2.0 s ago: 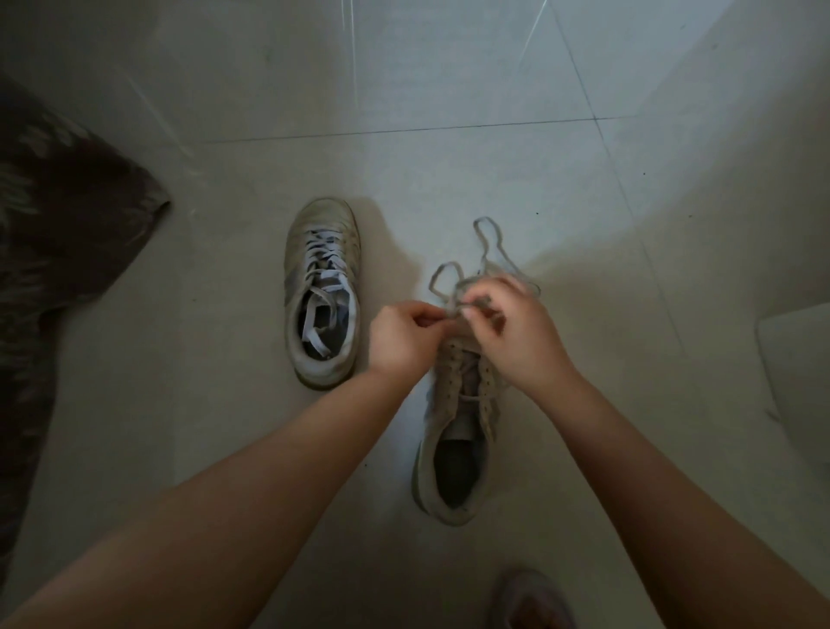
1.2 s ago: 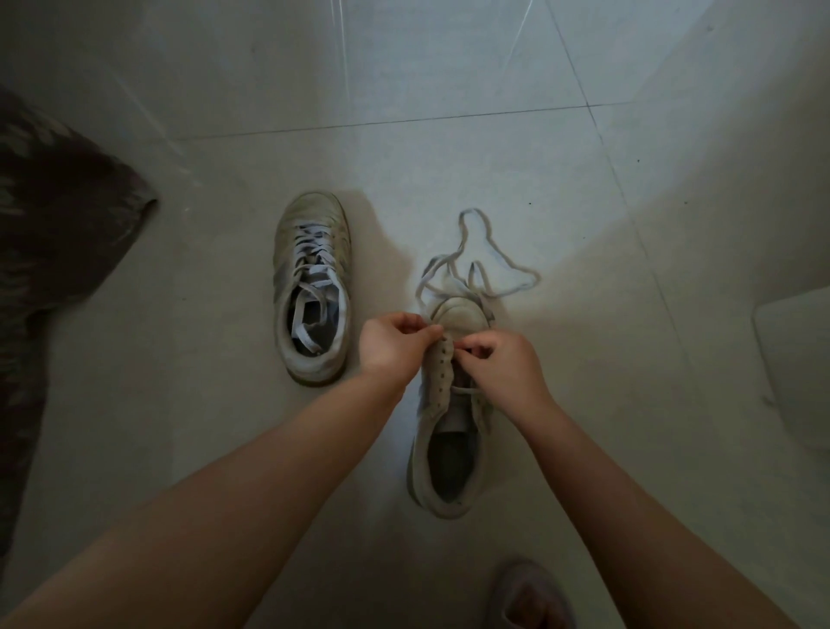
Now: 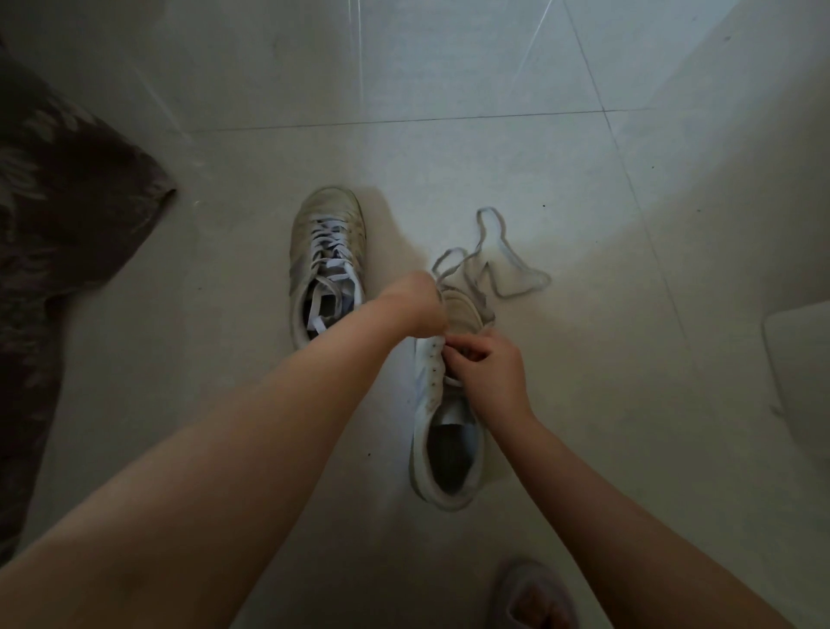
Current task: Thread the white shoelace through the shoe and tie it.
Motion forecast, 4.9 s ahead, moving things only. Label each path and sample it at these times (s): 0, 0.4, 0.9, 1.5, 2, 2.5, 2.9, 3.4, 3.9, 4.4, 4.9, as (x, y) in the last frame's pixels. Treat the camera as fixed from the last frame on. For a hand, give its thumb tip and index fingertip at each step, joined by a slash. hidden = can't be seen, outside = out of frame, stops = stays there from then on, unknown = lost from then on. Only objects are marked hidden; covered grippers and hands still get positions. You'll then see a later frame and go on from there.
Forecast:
off-white sneaker, partly laced: (449, 399) (451, 395) (453, 393) (455, 392) (452, 392) (452, 392) (452, 392) (450, 392) (426, 402) (432, 425) (427, 427)
white shoelace: (477, 272) (478, 273) (478, 271) (474, 279) (478, 279) (474, 278) (468, 277) (464, 280) (477, 287) (474, 301) (474, 305)
left hand: (440, 314)/(433, 314) (444, 326)/(432, 321) (458, 325)/(432, 325) (493, 362)/(482, 343) (474, 327)/(468, 331) (457, 306)/(463, 311) (456, 307)/(463, 308) (455, 361)/(436, 309) (433, 360)/(404, 292) (434, 383)/(405, 295) (464, 386)/(460, 326)
right hand: (440, 345)/(441, 332) (436, 338)/(437, 329) (449, 338)/(453, 345) (493, 381)/(499, 385) (497, 344)/(496, 327) (487, 296)/(487, 288) (463, 292)/(458, 280) (457, 286)/(448, 287) (504, 272)/(489, 267) (509, 287)/(494, 284) (492, 302)/(476, 302)

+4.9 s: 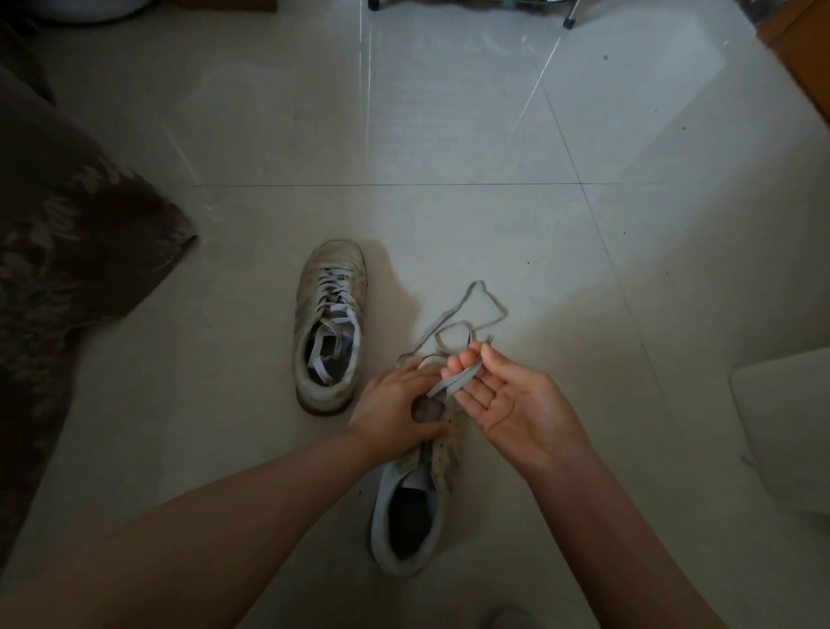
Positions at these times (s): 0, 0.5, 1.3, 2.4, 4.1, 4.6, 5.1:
off-white sneaker, partly laced: (416, 464) (419, 456) (421, 457) (421, 456) (435, 405) (433, 393) (432, 382)
white shoelace: (462, 350) (471, 379) (456, 378) (420, 364) (442, 362) (450, 353) (446, 391)
left hand: (453, 425)/(450, 369) (451, 397)/(457, 391) (443, 410)/(450, 387) (397, 278)/(404, 259) (439, 385)/(409, 342) unknown
right hand: (478, 348)/(464, 348) (517, 336)/(520, 339) (454, 376)/(455, 423) (472, 410)/(481, 437) (425, 390)/(459, 407) (437, 370)/(434, 392) (453, 363)/(469, 392)

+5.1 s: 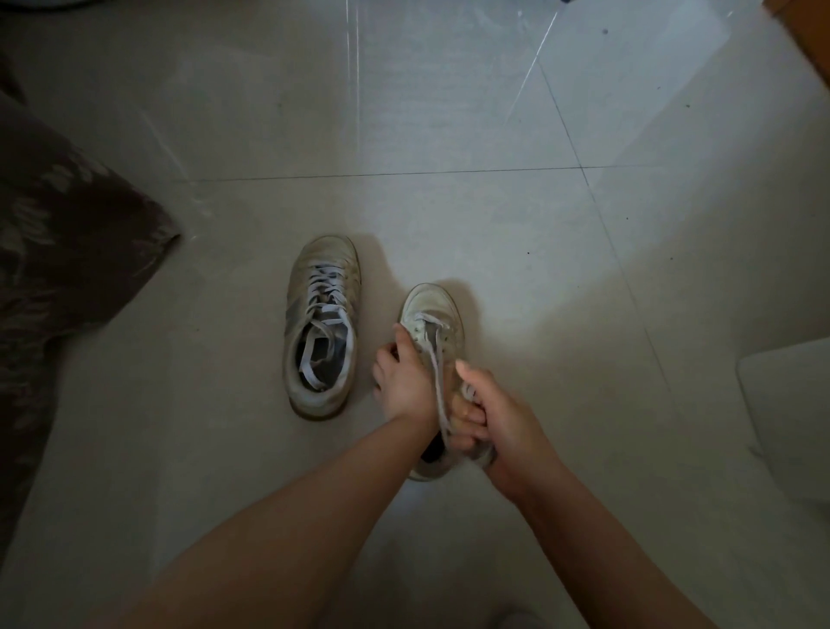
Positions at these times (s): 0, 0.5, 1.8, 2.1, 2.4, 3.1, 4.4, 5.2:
off-white sneaker, partly laced: (431, 381) (435, 386) (426, 397) (441, 412) stops
white shoelace: (445, 396) (446, 385) (548, 397) (530, 387) (566, 372) (546, 365) (487, 347) (500, 337)
left hand: (421, 353)/(395, 322) (427, 353)/(406, 328) (497, 394)/(491, 394) (506, 439)/(502, 456) (514, 363)/(511, 345) (504, 292)/(503, 317) (506, 375)/(516, 327) (488, 343)/(479, 357)
right hand: (452, 366)/(469, 397) (429, 391)/(454, 419) (560, 329)/(546, 336) (536, 315)/(511, 325) (582, 301)/(526, 314) (546, 333)/(543, 326) (519, 371)/(510, 367) (598, 324)/(594, 321)

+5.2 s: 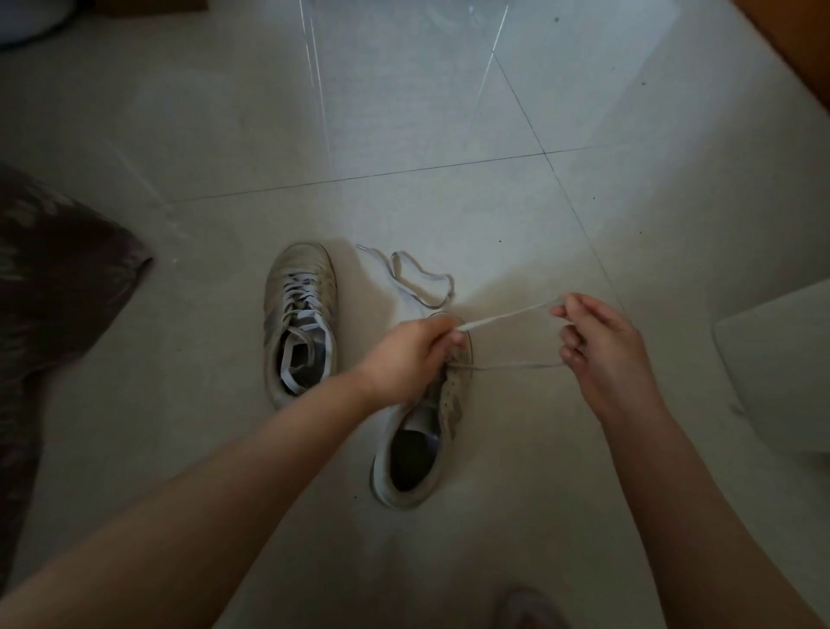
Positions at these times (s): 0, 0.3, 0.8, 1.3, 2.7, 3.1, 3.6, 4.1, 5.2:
white shoelace: (473, 324) (468, 322) (463, 326) (452, 325) (421, 310) (405, 316) (414, 335) (409, 346) (415, 354)
left hand: (461, 331)/(455, 346) (391, 326)/(396, 339) (387, 329)/(394, 327) (392, 374)/(397, 373) (421, 348)/(411, 350) (405, 358)/(388, 360) (406, 359)/(394, 356) stops
right hand: (565, 302)/(560, 299) (584, 305)/(581, 302) (579, 304)/(579, 299) (549, 311)/(548, 309) (424, 353)/(420, 356) (415, 372)/(418, 376) (458, 394)/(469, 404) (424, 400)/(433, 418) (440, 391)/(455, 407)

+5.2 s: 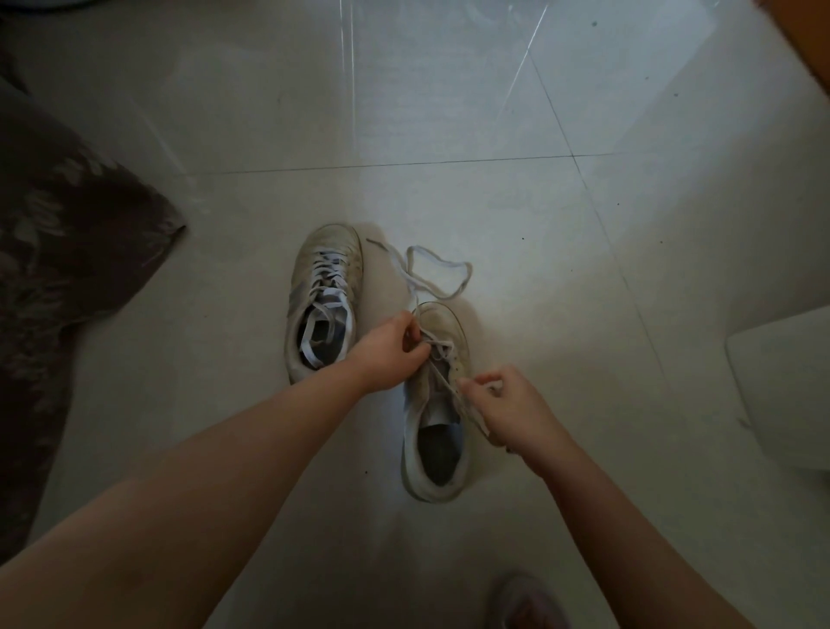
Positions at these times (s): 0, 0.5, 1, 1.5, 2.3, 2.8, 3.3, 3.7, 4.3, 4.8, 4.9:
off-white sneaker, partly laced: (436, 401) (438, 401) (428, 407) (420, 408) (422, 407) stops
white shoelace: (438, 337) (434, 341) (432, 343) (432, 352) (468, 309) (432, 318) (468, 352) (478, 354) (469, 359) (471, 371) (471, 370)
left hand: (427, 342)/(416, 340) (429, 343)/(417, 341) (432, 348)/(424, 342) (430, 330)/(433, 325) (497, 324)/(494, 318) (378, 284)/(395, 303) (517, 385)/(504, 362) (487, 358)/(485, 377) (474, 332)/(471, 350) (451, 369)/(452, 364) (453, 369)/(453, 362)
right hand: (460, 375)/(474, 392) (442, 435)/(470, 460) (430, 437)/(468, 462) (419, 381)/(423, 394) (478, 224)/(466, 243) (549, 330)/(555, 311) (497, 316)/(494, 346) (556, 283)/(536, 296) (475, 349)/(467, 350) (467, 373)/(462, 367) (463, 374)/(461, 367)

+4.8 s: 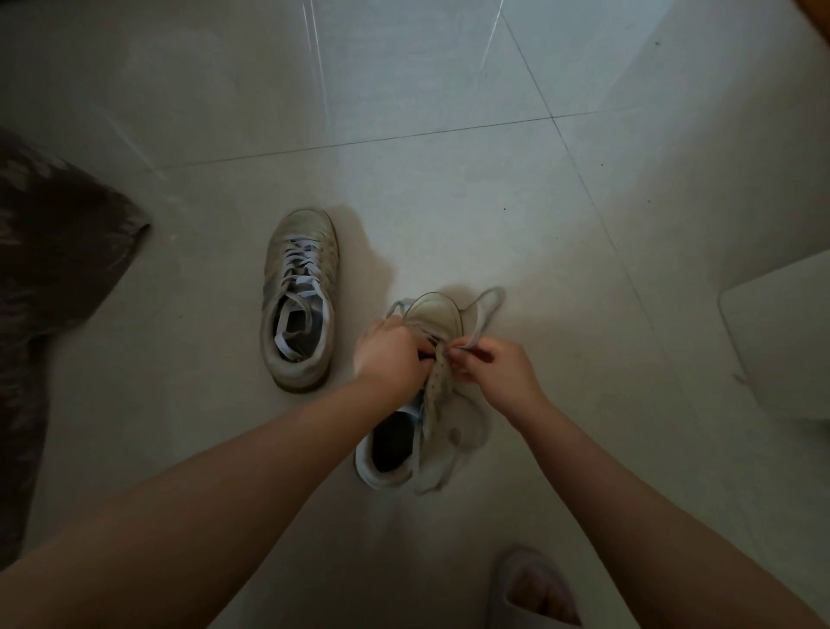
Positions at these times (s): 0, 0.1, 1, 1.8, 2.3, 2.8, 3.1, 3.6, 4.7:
off-white sneaker, partly laced: (412, 392) (414, 391) (427, 398) (439, 402) (443, 382) stops
white shoelace: (456, 350) (456, 349) (455, 346) (419, 339) (420, 353) (428, 347) (413, 347) (421, 340) (412, 331)
off-white sneaker, fully laced: (300, 300) (300, 300) (300, 300) (300, 300) (300, 300) (300, 300) (295, 299) (294, 299) (278, 300)
left hand: (435, 350)/(437, 345) (437, 350)/(438, 342) (438, 352)/(443, 348) (385, 312)/(381, 328) (349, 424)/(351, 412) (435, 328)/(427, 340) (344, 353)/(351, 352) (378, 323)/(386, 320) (352, 318)/(362, 299)
right hand: (452, 353)/(446, 347) (449, 354)/(445, 347) (443, 362)/(446, 355) (420, 363)/(441, 351) (449, 342)/(461, 335) (449, 343)/(464, 335) (458, 334)/(471, 330) stops

